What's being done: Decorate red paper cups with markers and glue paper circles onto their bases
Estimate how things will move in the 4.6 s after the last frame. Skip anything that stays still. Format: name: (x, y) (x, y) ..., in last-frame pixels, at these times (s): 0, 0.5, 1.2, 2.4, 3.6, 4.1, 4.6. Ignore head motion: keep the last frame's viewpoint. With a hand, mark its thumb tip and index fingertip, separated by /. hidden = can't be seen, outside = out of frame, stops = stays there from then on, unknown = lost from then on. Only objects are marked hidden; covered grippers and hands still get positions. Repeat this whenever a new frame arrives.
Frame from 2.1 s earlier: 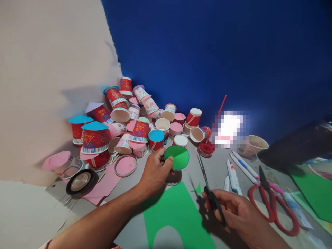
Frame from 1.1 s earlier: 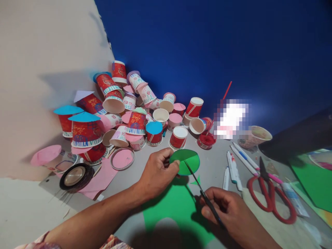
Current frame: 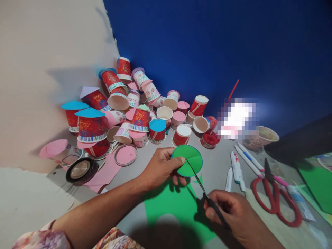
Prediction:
green paper circle: (187, 160) (187, 162) (182, 153) (192, 170) (199, 193) (200, 197) (199, 194)
black-handled scissors: (205, 194) (205, 195) (213, 187) (205, 171) (210, 164) stops
left hand: (189, 159)/(187, 167) (189, 162)/(187, 171) (186, 154)/(182, 160) (204, 180)/(195, 168) (202, 180)/(197, 180) (204, 186)/(201, 181) (203, 183)/(196, 183)
right hand: (201, 209)/(210, 217) (201, 212)/(211, 220) (204, 200)/(214, 204) (209, 181)/(210, 179) (208, 189)/(210, 194) (207, 190)/(207, 195) (205, 193)/(205, 196)

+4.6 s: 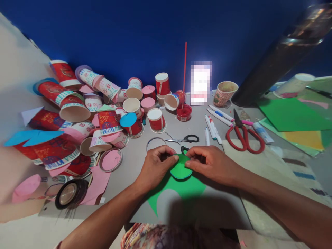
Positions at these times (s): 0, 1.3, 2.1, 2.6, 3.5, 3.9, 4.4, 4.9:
green paper circle: (181, 167) (182, 163) (185, 159) (187, 158) (188, 158) (189, 159) (193, 162) (191, 161)
white and blue glue tube: (262, 133) (262, 133) hidden hidden (264, 128) (220, 129) (201, 148) (194, 156)
green paper sheet with round cutout: (177, 190) (177, 190) (177, 190) (177, 190) (177, 190) (183, 185) (180, 187) (172, 185)
left hand: (181, 157)/(176, 159) (173, 163)/(177, 162) (182, 172)/(183, 168) (183, 171)/(188, 165) (182, 174)/(187, 164) (184, 175)/(188, 166) (184, 173)/(190, 170) (183, 175)/(191, 170)
right hand: (185, 164)/(188, 165) (196, 147)/(196, 148) (226, 120)/(225, 124) (246, 108)/(244, 113) (260, 127)/(273, 130) (215, 130)/(215, 127) (197, 150)/(199, 149) (191, 157)/(192, 155)

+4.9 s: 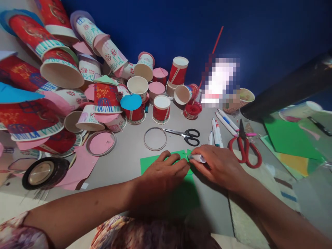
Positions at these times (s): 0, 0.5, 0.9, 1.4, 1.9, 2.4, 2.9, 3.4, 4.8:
green paper circle: (189, 162) (191, 163) (190, 164) (190, 163) (191, 162) (191, 161) (185, 162) (187, 162) (189, 169)
white and blue glue tube: (198, 158) (208, 148) (195, 153) (200, 154) (203, 158) (206, 150) (216, 136) (221, 141) (221, 141)
left hand: (178, 174)/(186, 170) (177, 178)/(184, 174) (178, 177)/(185, 171) (179, 175)/(184, 171) (179, 174)/(185, 170) (177, 175)/(186, 169) (177, 166)/(183, 156) (175, 159)/(185, 158) (183, 163)/(181, 163)
right hand: (192, 158)/(192, 156) (201, 147)/(201, 145) (190, 153)/(191, 150) (194, 155)/(195, 153) (197, 158)/(198, 155) (200, 151)/(199, 148) (204, 146)/(209, 140) (193, 160)/(201, 170) (196, 161)/(202, 171)

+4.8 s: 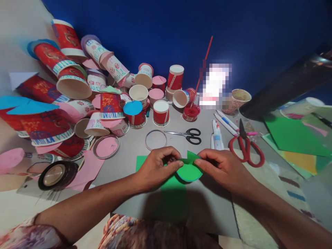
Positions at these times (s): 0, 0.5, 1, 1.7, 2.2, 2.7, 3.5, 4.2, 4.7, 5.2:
green paper circle: (189, 168) (188, 174) (187, 177) (185, 173) (186, 168) (189, 167) (181, 163) (185, 166) (167, 154) (171, 150)
white and blue glue tube: (218, 140) (218, 140) (218, 140) (218, 140) (218, 140) (218, 140) (218, 140) (218, 140) (216, 132) (214, 138)
left hand: (183, 163)/(180, 162) (185, 166)/(186, 162) (186, 166)/(181, 170) (184, 166)/(177, 169) (176, 147)/(172, 160) (182, 157)/(180, 155) (178, 158)/(165, 167) (180, 163)/(186, 162) (171, 160)/(176, 151) (171, 153)/(177, 140)
right hand: (195, 160)/(202, 170) (192, 167)/(198, 175) (190, 169)/(193, 175) (190, 166)/(199, 175) (192, 161)/(204, 174) (192, 161)/(204, 172) (188, 166)/(196, 177) (189, 165)/(202, 174) (212, 140)/(218, 143) (212, 141)/(213, 137)

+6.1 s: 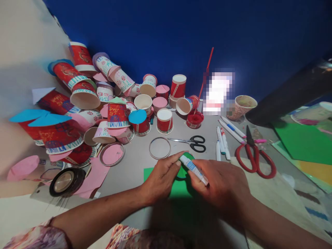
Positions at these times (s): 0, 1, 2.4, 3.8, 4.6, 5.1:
white and blue glue tube: (193, 169) (196, 169) (192, 172) (195, 171) (218, 141) (218, 141)
left hand: (183, 161)/(194, 156) (179, 158)/(184, 161) (182, 157)/(182, 162) (182, 165)/(186, 166) (180, 157)/(178, 168) (176, 150)/(176, 150)
right hand: (193, 169)/(193, 167) (196, 167)/(193, 162) (193, 170)/(192, 168) (195, 168)/(194, 167) (219, 142)/(215, 141) (220, 141)/(215, 139)

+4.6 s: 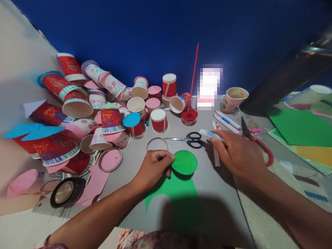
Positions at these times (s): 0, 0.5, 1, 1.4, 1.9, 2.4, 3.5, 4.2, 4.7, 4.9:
white and blue glue tube: (212, 136) (212, 136) (214, 136) (218, 133) (219, 122) (210, 111) (208, 116) (221, 128) (208, 118) (215, 121)
red paper cup with white base: (159, 121) (159, 121) (157, 121) (164, 123) (174, 136) (178, 143) (182, 144) (178, 148) (185, 153) (183, 149)
left hand: (176, 155)/(175, 166) (171, 149)/(172, 149) (167, 125)/(152, 108) (163, 120)/(163, 119) (179, 144)/(180, 126) (181, 157)/(186, 134) (187, 157)/(187, 132) (186, 158)/(189, 137) (188, 169)/(193, 143) (187, 165)/(190, 137)
right hand: (214, 137)/(210, 136) (214, 135)/(211, 134) (215, 135)/(210, 133) (218, 132)/(213, 133) (217, 121)/(212, 122) (203, 110)/(199, 115) (202, 116)/(200, 121) (217, 127)/(212, 131) (203, 114)/(206, 124) (209, 115)/(214, 127)

